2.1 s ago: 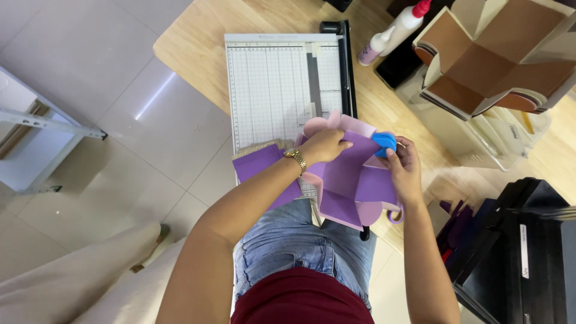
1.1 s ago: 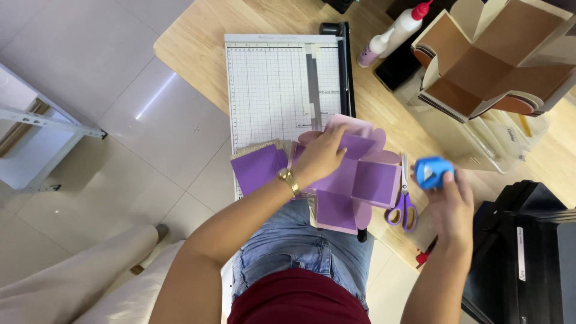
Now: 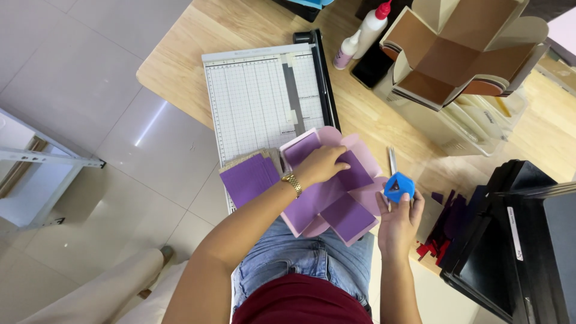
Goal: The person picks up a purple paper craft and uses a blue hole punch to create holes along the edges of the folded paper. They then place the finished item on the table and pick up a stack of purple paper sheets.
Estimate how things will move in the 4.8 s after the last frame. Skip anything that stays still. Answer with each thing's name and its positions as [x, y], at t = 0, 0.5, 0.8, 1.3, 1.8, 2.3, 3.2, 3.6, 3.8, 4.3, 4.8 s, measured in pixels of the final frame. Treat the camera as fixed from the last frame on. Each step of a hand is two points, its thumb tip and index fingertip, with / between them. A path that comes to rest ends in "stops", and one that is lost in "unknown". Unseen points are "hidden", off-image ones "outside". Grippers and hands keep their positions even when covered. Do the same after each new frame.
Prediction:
purple and pink folded paper box: [328, 187] [316, 194] [319, 185] [328, 193] [328, 192] [327, 192] [329, 193] [328, 193] [329, 191] stops
blue paper punch: [399, 187] [364, 175] [371, 167] [365, 160] [364, 156] [358, 156] [363, 136] [366, 156] [383, 156] [374, 149] [365, 150]
left hand: [348, 168]/[346, 155] [325, 166]/[324, 160] [332, 158]/[332, 151] [323, 166]/[323, 161] [321, 162]/[316, 169] [322, 161]/[317, 170] [322, 165]/[324, 164] [327, 164]/[327, 162] [327, 164]/[327, 160] [327, 161]/[325, 162] [327, 159]/[325, 160]
right hand: [407, 195]/[411, 189] [368, 183]/[378, 170] [368, 175]/[382, 166] [372, 168]/[375, 152] [372, 161]/[372, 147] [362, 163]/[361, 146] [374, 134]/[373, 121] [378, 155]/[377, 142] [393, 160]/[395, 149] [381, 154]/[385, 140] [373, 153]/[372, 138]

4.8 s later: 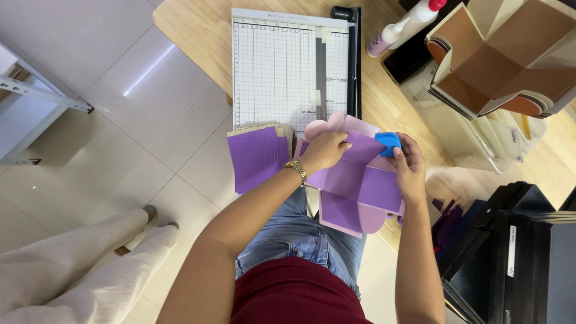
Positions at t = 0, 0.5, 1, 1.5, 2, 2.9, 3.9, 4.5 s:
blue paper punch: [389, 143] [388, 142] [405, 141] [374, 121] [351, 132] [356, 130] [355, 132] [443, 121]
left hand: [347, 145]/[344, 146] [348, 146]/[343, 147] [349, 147]/[343, 150] [351, 150]/[347, 150] [355, 150]/[349, 135] [354, 149]/[346, 145] stops
right hand: [397, 148]/[399, 133] [395, 145]/[396, 133] [414, 145]/[415, 133] [379, 124]/[382, 108] [353, 134]/[347, 122] [355, 131]/[349, 122] [356, 132]/[349, 122] [455, 130]/[461, 105]

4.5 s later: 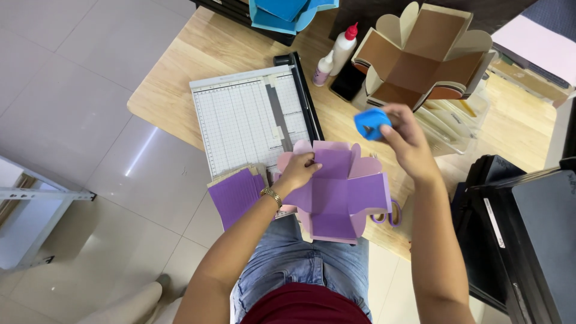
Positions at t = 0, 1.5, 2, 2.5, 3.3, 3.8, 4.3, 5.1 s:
blue paper punch: [372, 123] [363, 215] [390, 202] [385, 182] [371, 174] [373, 174] [386, 158] [369, 172]
left hand: [319, 164]/[317, 163] [358, 199]/[351, 162] [352, 174]/[348, 166] [335, 177]/[333, 174] [341, 174]/[332, 167] [342, 175]/[333, 168] [344, 181]/[344, 175] [360, 189]/[350, 177]
right hand: [383, 128]/[381, 107] [363, 220]/[363, 207] [394, 211]/[399, 201] [388, 190]/[395, 182] [376, 182]/[380, 168] [379, 180]/[382, 169] [397, 158]/[398, 149] [370, 171]/[371, 160]

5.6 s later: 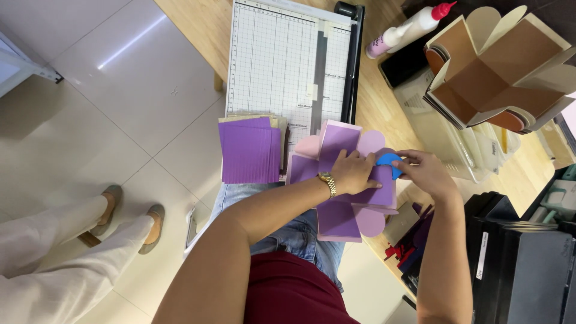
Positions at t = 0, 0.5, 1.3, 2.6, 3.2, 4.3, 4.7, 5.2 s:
blue paper punch: [390, 164] [394, 169] [392, 170] [408, 165] [413, 171] [414, 171] [407, 170] [396, 168]
left hand: [378, 186]/[368, 165] [377, 175]/[373, 167] [379, 178]/[369, 169] [378, 177]/[374, 165] [385, 177]/[389, 172] [380, 181]/[382, 167] [380, 181]/[380, 162] [380, 180]/[379, 162]
right hand: [395, 164]/[394, 155] [399, 170]/[399, 161] [396, 170]/[396, 161] [414, 163]/[416, 155] [423, 174]/[422, 167] [420, 170]/[424, 165] [411, 171]/[417, 161] [400, 164]/[402, 159]

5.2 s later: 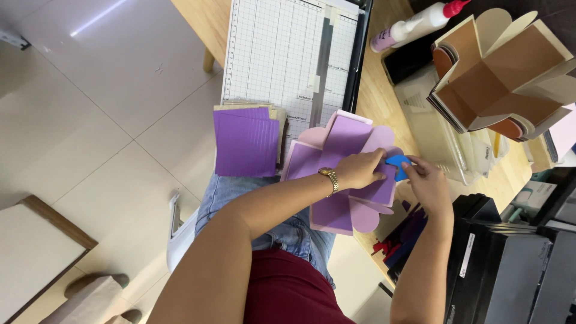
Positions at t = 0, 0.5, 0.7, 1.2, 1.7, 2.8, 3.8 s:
blue paper punch: [398, 166] [396, 166] [395, 167] [396, 169] [395, 169] [428, 178] [393, 229]
left hand: [382, 177]/[383, 159] [382, 177]/[382, 159] [381, 178]/[382, 159] [382, 169]/[381, 158] [384, 173]/[384, 160] [383, 180]/[406, 166] [359, 170]/[366, 151]
right hand: [403, 162]/[405, 157] [402, 164]/[403, 160] [400, 163]/[400, 158] [404, 163]/[402, 160] [400, 163]/[400, 160] [438, 182]/[439, 175] [402, 236]/[391, 216]

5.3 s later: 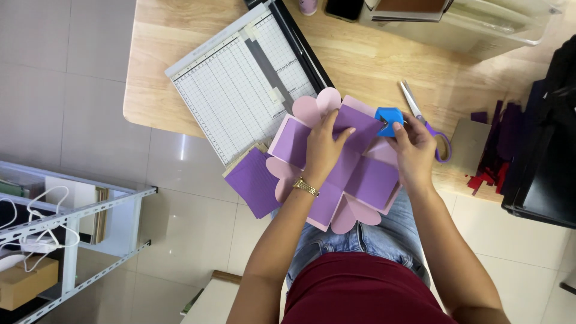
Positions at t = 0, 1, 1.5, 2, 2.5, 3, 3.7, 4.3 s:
purple and pink folded paper box: [335, 163] [333, 164] [334, 164] [331, 163] [333, 164] [331, 164] [330, 165] [325, 170]
blue paper punch: [389, 121] [383, 122] [404, 110] [350, 105] [347, 112] [356, 111] [389, 73] [439, 111]
left hand: [353, 128]/[338, 111] [357, 129]/[339, 111] [350, 127]/[342, 111] [353, 131]/[326, 100] [348, 128]/[329, 99] [348, 128]/[331, 99] [347, 132]/[331, 103] [286, 146]/[285, 149]
right hand: [395, 123]/[400, 112] [387, 122]/[389, 112] [414, 106]/[415, 97] [350, 101]/[345, 90] [344, 109]/[343, 101] [356, 109]/[355, 103] [391, 69]/[392, 58] [443, 108]/[453, 93]

